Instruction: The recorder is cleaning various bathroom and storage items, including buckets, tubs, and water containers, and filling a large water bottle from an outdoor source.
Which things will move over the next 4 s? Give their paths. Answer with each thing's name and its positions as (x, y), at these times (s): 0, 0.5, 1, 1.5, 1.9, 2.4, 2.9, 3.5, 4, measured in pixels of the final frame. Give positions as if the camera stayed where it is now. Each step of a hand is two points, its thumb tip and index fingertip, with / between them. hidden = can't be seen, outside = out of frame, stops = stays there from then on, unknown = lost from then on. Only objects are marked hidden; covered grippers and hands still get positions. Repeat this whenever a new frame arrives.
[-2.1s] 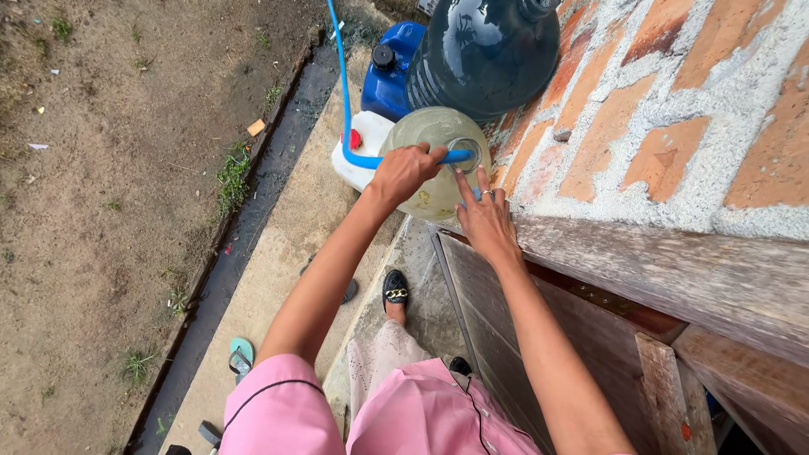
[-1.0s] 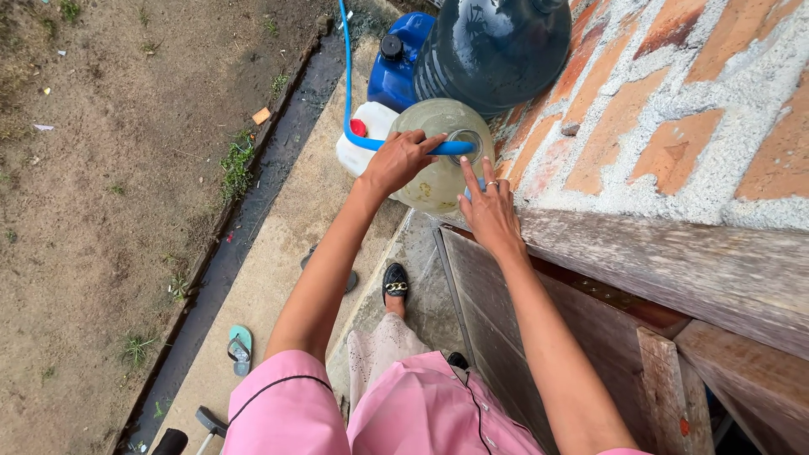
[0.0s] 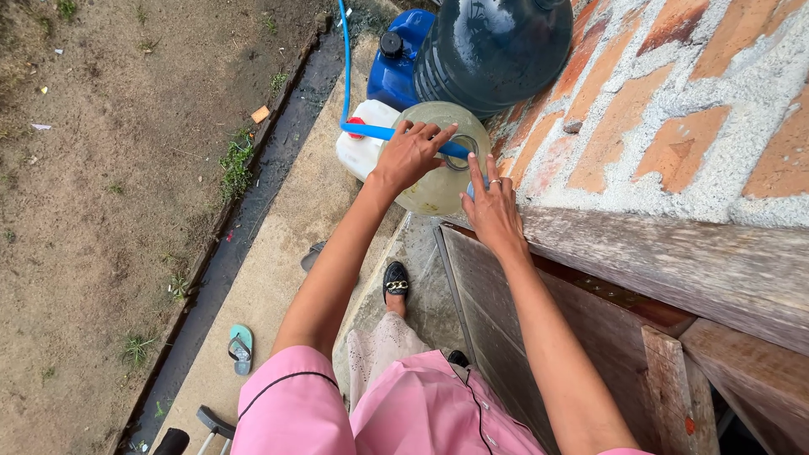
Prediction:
light blue bottle cap: (478, 187) (478, 187) (480, 187) (474, 182) (463, 175) (457, 183) (466, 178) (469, 162) (452, 165)
left hand: (443, 164)/(456, 124) (442, 172)/(459, 123) (435, 173)/(452, 119) (426, 204)/(380, 171) (441, 195)/(386, 175) (448, 195)/(389, 182) (437, 203)/(377, 164) (432, 216)/(376, 176) (415, 224)/(362, 194)
right hand: (462, 196)/(473, 154) (463, 196)/(475, 153) (465, 196)/(475, 154) (464, 195)/(469, 156) (461, 192)/(469, 161) (464, 189)/(473, 158) (463, 185)/(468, 157) (455, 172)/(479, 133) (443, 178)/(481, 135)

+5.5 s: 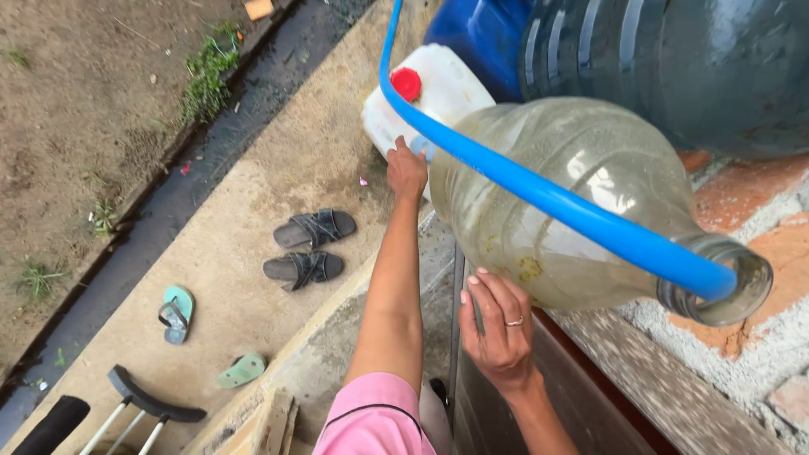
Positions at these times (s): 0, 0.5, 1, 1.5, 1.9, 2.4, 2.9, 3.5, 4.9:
light blue bottle cap: (421, 148) (464, 201) hidden hidden hidden hidden hidden hidden hidden
low wooden door: (562, 398) (562, 398) (562, 398) (562, 398) outside outside outside outside hidden
left hand: (424, 154)/(401, 137) (399, 294)/(373, 279) outside outside outside outside outside outside outside
right hand: (470, 290)/(474, 278) (505, 409)/(513, 405) outside outside outside outside outside outside outside

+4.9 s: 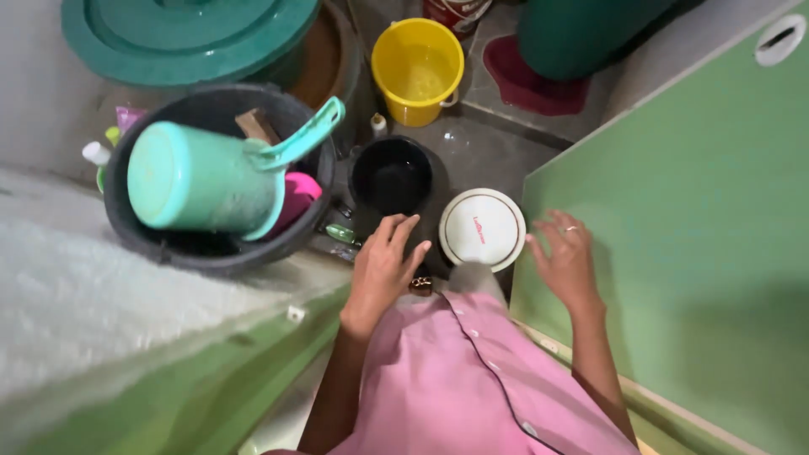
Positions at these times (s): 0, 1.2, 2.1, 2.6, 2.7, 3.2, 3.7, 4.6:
mint green water dipper: (209, 177) (209, 177) (210, 202) (213, 50) outside outside (418, 84) outside
left hand: (426, 245)/(415, 217) (403, 33)/(382, 30) (299, 187)/(287, 212) (326, 87)/(314, 83) outside (451, 59)/(446, 60) (431, 139)/(422, 139) outside
right hand: (527, 239)/(536, 225) outside outside outside outside (465, 30)/(465, 37) (441, 106)/(443, 104) outside

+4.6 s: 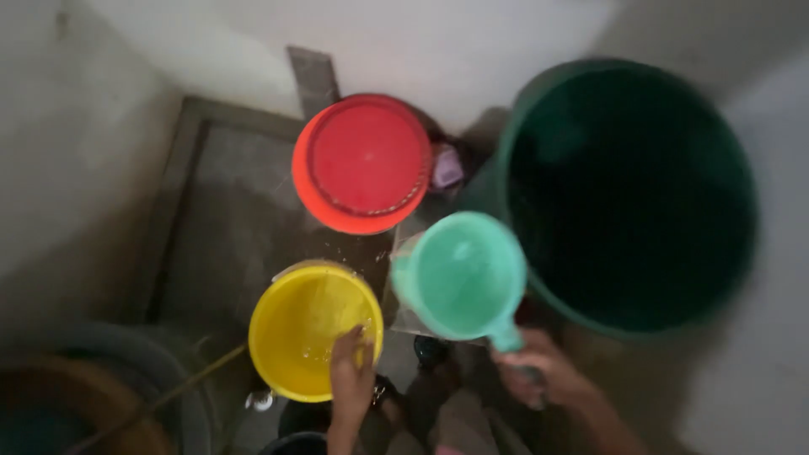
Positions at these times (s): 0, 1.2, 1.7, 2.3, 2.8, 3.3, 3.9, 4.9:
mint green water dipper: (461, 276) (707, 166) (600, 215) (421, 270) (323, 352) (355, 344) stops
large dark green bin: (619, 200) (619, 200) (619, 200) (619, 200) (619, 200) (619, 200) (579, 247) (596, 284)
left hand: (370, 342)/(363, 327) (502, 230)/(491, 183) (503, 209)/(482, 185) (364, 364)/(341, 362) (322, 447)/(303, 450) (457, 265)/(440, 257) (456, 250)/(446, 258) (438, 328)/(426, 326)
right hand: (505, 356)/(501, 359) (685, 184)/(685, 180) (615, 289)/(614, 285) (480, 339)/(475, 321) (366, 367)/(361, 362) (670, 274)/(707, 265) (730, 347)/(748, 347) (793, 398)/(790, 403)

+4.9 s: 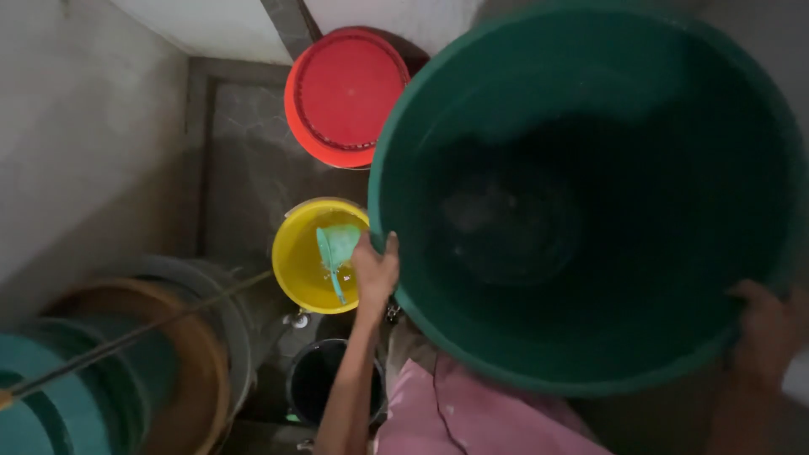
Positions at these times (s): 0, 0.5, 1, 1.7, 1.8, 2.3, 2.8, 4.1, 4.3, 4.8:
large dark green bin: (585, 200) (552, 205) (501, 168) (276, 61) (279, 75) (267, 129) (245, 169) (252, 230) (310, 230) (488, 232)
left hand: (385, 228)/(379, 228) (369, 219)/(362, 230) (402, 181)/(386, 176) outside outside (490, 68)/(414, 112) (486, 78)/(416, 114) (533, 157)/(488, 164) (492, 219)/(440, 246) (280, 311)/(265, 297)
right hand: (731, 284)/(731, 290) (728, 266)/(729, 266) (637, 241)/(631, 253) (472, 137)/(469, 137) (472, 138)/(469, 134) (471, 163)/(466, 166) (456, 191)/(453, 195) (498, 250)/(501, 240) (511, 259)/(512, 251) (664, 251)/(661, 252)

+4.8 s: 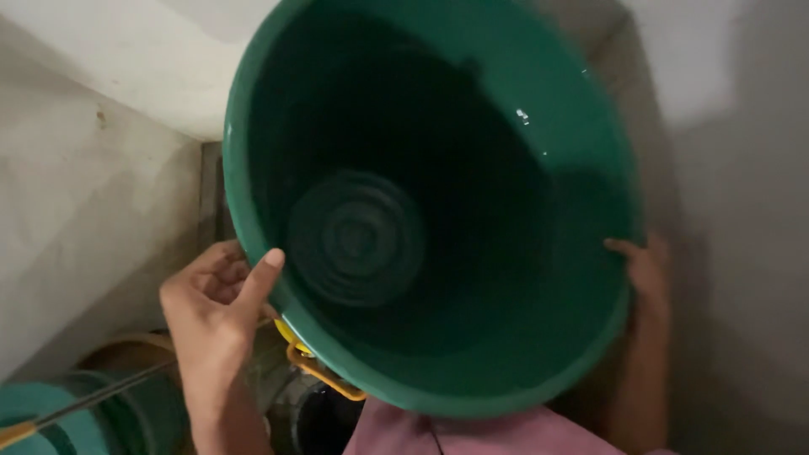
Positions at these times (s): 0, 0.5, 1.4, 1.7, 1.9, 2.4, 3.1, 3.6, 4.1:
large dark green bin: (430, 202) (497, 171) (527, 111) (527, 108) (516, 112) (399, 301) stops
left hand: (278, 252)/(269, 245) (357, 243)/(349, 217) (439, 201)/(418, 170) (446, 195)/(423, 158) (454, 196)/(419, 160) (371, 277)/(333, 270) outside outside outside
right hand: (616, 240)/(616, 242) (652, 225)/(659, 223) (646, 164)/(664, 152) (616, 179)/(649, 151) (518, 210)/(533, 182) (396, 249)/(391, 223) (330, 399)/(305, 395) (323, 399)/(302, 394) (329, 368)/(311, 367)

